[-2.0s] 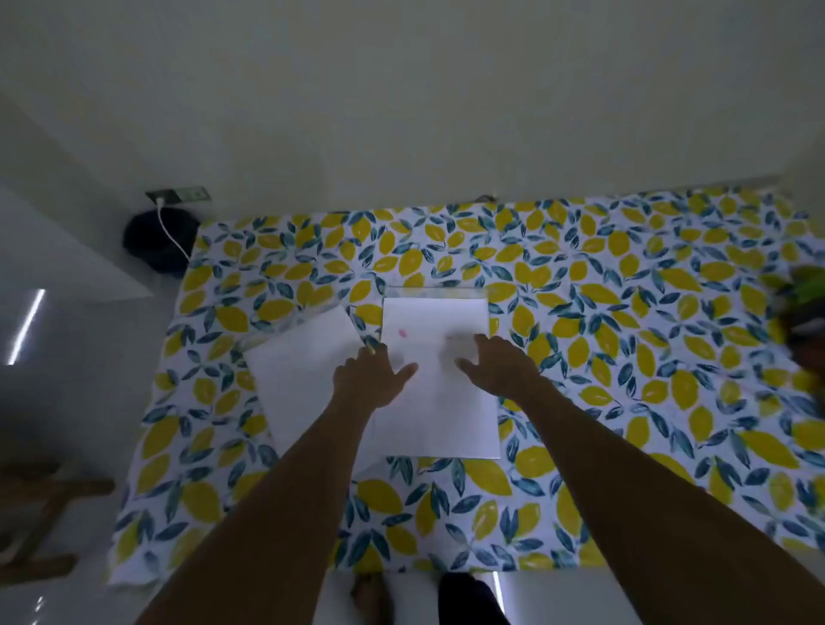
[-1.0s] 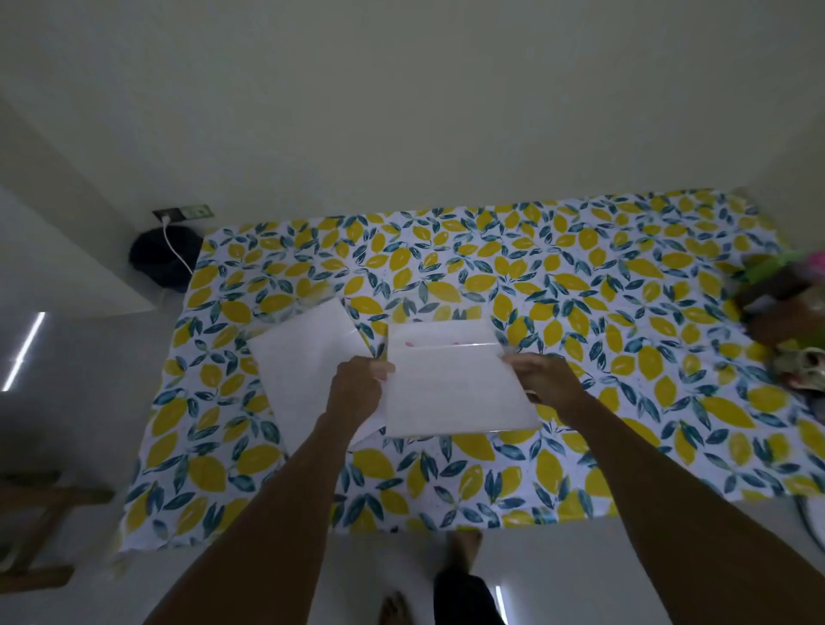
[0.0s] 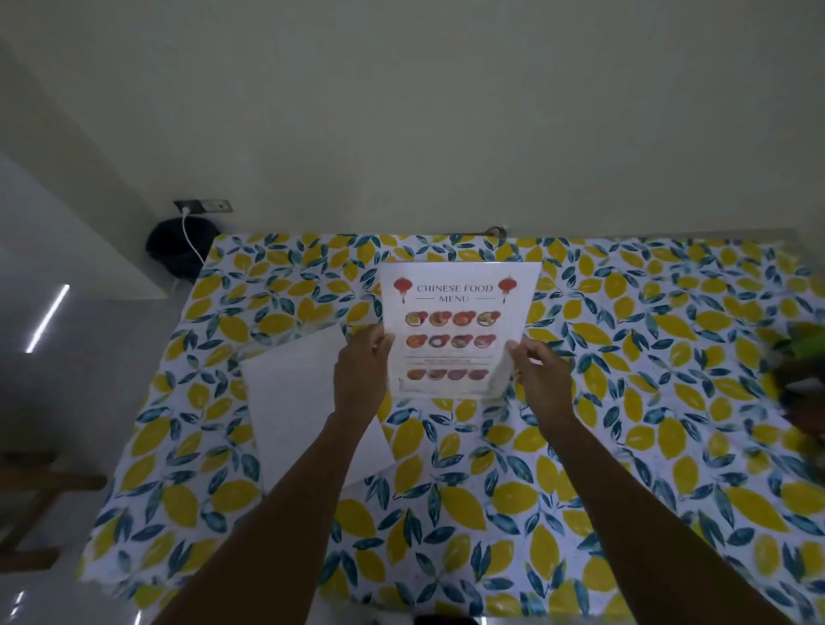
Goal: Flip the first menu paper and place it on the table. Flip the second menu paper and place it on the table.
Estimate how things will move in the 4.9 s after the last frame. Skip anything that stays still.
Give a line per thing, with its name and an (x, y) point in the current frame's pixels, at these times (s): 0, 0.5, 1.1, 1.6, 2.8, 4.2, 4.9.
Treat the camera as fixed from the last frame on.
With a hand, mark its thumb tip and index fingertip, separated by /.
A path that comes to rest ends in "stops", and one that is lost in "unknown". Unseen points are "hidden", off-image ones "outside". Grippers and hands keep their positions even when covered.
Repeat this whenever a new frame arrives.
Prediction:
Thai food menu in clear stand: (304, 406) (304, 406) (304, 406) (304, 406) (292, 393) (293, 347) (293, 347)
left hand: (386, 335)/(385, 348) (393, 359)/(386, 333) (265, 454)/(232, 412) (276, 441)/(250, 428) (181, 429)/(195, 426) (262, 394)/(234, 367) (409, 359)/(383, 343)
right hand: (513, 343)/(511, 351) (508, 344)/(507, 360) (322, 412)/(362, 396) (327, 420)/(359, 406) (344, 411)/(352, 422) (385, 387)/(392, 370) (523, 361)/(526, 353)

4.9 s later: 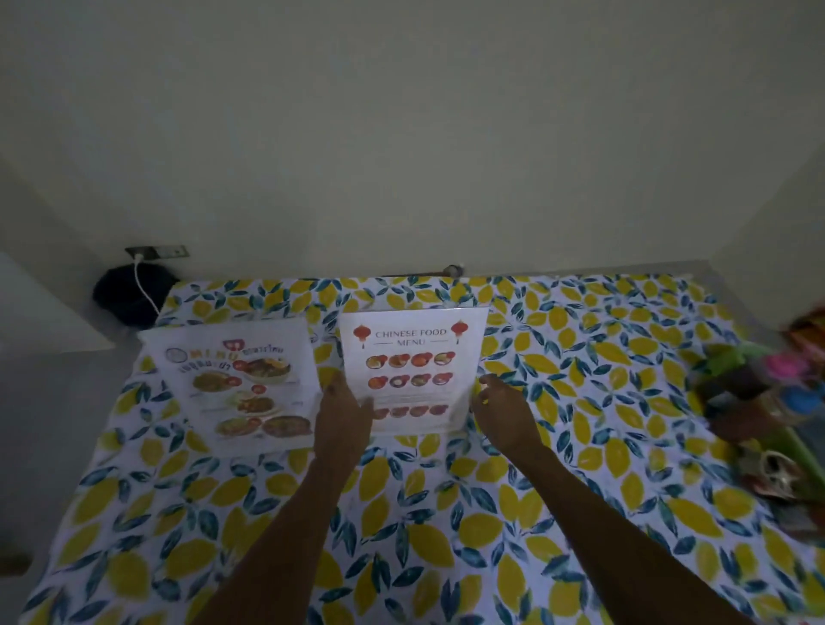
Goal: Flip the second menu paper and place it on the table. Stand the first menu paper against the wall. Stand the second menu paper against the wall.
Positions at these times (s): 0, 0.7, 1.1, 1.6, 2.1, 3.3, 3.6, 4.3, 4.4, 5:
Chinese food menu in clear stand: (411, 372) (469, 334) (597, 283) (674, 245) (654, 259) (649, 260) (649, 260) (649, 260) (649, 260) hidden
Thai food menu in clear stand: (242, 389) (242, 389) (242, 389) (242, 389) (242, 389) (242, 389) (242, 389) (242, 389) (242, 389) (263, 383)
left hand: (371, 398)/(345, 384) (439, 359)/(422, 343) (584, 302)/(561, 284) (701, 248)/(680, 241) (691, 254)/(687, 246) (688, 264)/(648, 248) (664, 295)/(618, 276) (350, 468)/(301, 458) (308, 483)/(257, 470) (203, 428)/(157, 406)
right hand: (478, 393)/(481, 386) (547, 361)/(554, 372) (709, 312)/(711, 327) (794, 248)/(798, 254) (758, 259)/(761, 266) (764, 270)/(764, 255) (717, 292)/(718, 273) (401, 438)/(402, 394) (368, 445)/(371, 401) (306, 416)/(320, 405)

